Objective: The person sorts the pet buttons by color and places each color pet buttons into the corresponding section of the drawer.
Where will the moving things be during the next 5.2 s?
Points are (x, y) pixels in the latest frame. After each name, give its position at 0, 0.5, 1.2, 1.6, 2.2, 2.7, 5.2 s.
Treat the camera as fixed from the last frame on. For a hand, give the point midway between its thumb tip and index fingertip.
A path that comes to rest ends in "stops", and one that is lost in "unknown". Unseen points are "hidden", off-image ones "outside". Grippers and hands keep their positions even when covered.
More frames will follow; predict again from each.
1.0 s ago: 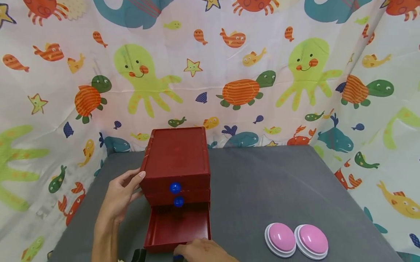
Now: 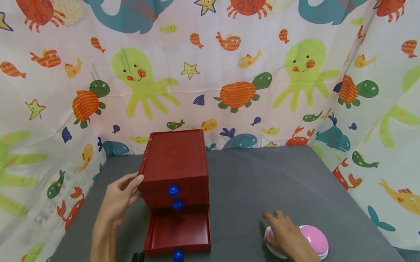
pink pet button with white base: (278, 241) (279, 242) (259, 235) (206, 240) (158, 231) (163, 237) (167, 237)
right hand: (263, 228) (267, 240) (250, 231) (198, 241) (152, 231) (156, 235) unknown

